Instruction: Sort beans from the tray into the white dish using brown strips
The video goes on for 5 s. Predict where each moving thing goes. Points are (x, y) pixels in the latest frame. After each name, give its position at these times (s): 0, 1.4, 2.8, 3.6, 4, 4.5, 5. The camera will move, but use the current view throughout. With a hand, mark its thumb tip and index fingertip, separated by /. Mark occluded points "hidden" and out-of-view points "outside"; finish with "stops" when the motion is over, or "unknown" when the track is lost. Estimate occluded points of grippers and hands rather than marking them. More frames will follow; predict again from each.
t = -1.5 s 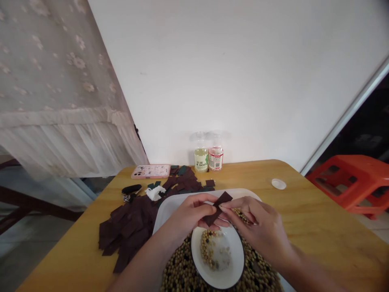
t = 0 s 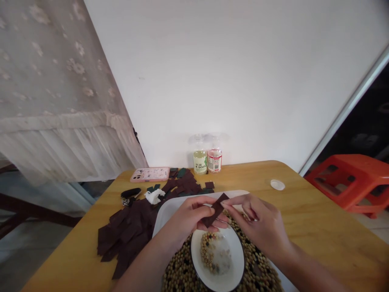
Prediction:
left hand: (219, 210)/(224, 203) (212, 211)/(222, 208) (212, 210)/(221, 209) (211, 207)/(218, 206) stops
right hand: (231, 205)/(246, 221) (230, 202)/(248, 217) (231, 204)/(240, 215) (230, 204)/(237, 213) (229, 204)/(237, 214) (229, 204)/(230, 205) (230, 204)/(240, 215)

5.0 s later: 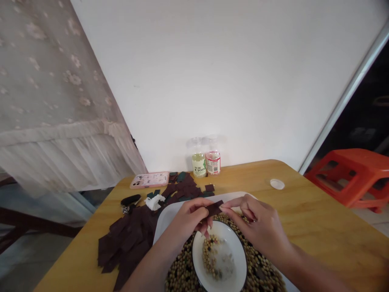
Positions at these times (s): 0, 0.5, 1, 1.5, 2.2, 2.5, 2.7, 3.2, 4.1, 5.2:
right hand: (229, 207)/(240, 219) (229, 207)/(250, 221) (229, 207)/(245, 220) (230, 207)/(251, 222) (230, 205)/(252, 220) (230, 206)/(252, 221) (231, 204)/(251, 219) (231, 205)/(252, 219) (233, 203)/(254, 219) (232, 206)/(250, 223)

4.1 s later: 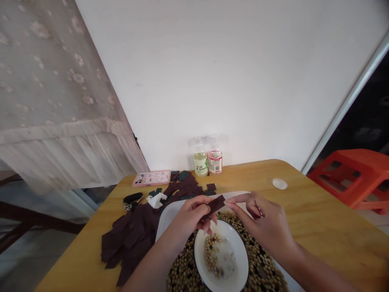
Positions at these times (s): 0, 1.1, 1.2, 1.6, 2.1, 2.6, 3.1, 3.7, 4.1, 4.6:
brown sandpaper strip: (213, 207) (214, 210) (216, 211) (215, 211) (218, 217) (219, 218) (218, 215) (218, 213) (219, 213) (219, 218)
left hand: (213, 208)/(220, 205) (217, 210)/(224, 207) (217, 210)/(225, 207) (217, 211)/(226, 205) (221, 215)/(230, 211) (222, 217)/(232, 214) (221, 214)/(230, 209) (221, 213)/(229, 207) (220, 213)/(228, 207) (223, 217)/(232, 214)
right hand: (234, 202)/(256, 218) (234, 205)/(252, 222) (231, 209)/(247, 224) (236, 203)/(257, 224) (233, 204)/(255, 223) (232, 207)/(254, 226) (236, 204)/(256, 225) (234, 205)/(255, 226) (236, 202)/(258, 224) (230, 210)/(254, 228)

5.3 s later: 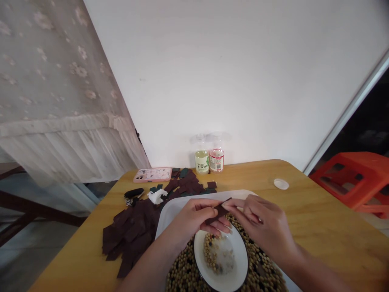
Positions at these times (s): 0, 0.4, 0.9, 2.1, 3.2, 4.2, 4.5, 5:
left hand: (222, 212)/(230, 210) (222, 211)/(230, 209) (223, 217)/(231, 217) (223, 213)/(232, 212) (224, 215)/(229, 210) (225, 219)/(234, 215) (225, 221)/(233, 214) (221, 217)/(229, 208)
right hand: (233, 206)/(255, 227) (235, 205)/(258, 224) (232, 207)/(252, 217) (231, 207)/(254, 219) (233, 206)/(253, 221) stops

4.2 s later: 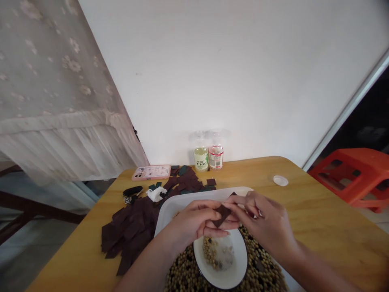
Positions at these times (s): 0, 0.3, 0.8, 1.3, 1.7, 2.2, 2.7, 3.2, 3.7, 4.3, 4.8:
brown sandpaper strip: (223, 212) (224, 212) (221, 208) (220, 205) (220, 205) (216, 211) (214, 207) (214, 210) stops
left hand: (224, 216)/(233, 212) (223, 218)/(232, 211) (220, 214)/(228, 205) (220, 212)/(226, 205) (220, 211)/(229, 204) (223, 209)/(227, 208) (218, 204)/(227, 204) (221, 207)/(223, 205) stops
right hand: (233, 203)/(254, 220) (235, 202)/(256, 219) (234, 202)/(254, 219) (236, 200)/(258, 221) (239, 197)/(260, 217) (230, 207)/(250, 223) (236, 201)/(257, 220) (230, 207)/(251, 224) (228, 209)/(245, 221) (232, 204)/(254, 220) (231, 206)/(255, 222)

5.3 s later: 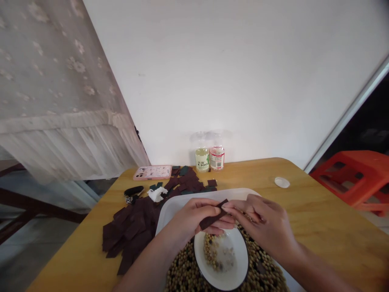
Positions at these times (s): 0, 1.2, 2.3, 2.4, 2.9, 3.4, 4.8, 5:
brown sandpaper strip: (214, 216) (217, 221) (219, 217) (218, 216) (215, 212) (217, 213) (215, 207) (216, 209)
left hand: (224, 210)/(229, 210) (226, 213)/(234, 216) (227, 211)/(235, 212) (225, 210)/(233, 210) (222, 206)/(229, 212) (222, 208)/(228, 214) (219, 204)/(228, 206) (222, 207)/(231, 212)
right hand: (234, 206)/(258, 225) (233, 205)/(257, 224) (235, 200)/(258, 218) (235, 201)/(258, 219) (234, 203)/(262, 219) (234, 201)/(264, 214) (232, 205)/(264, 217) (230, 207)/(256, 216)

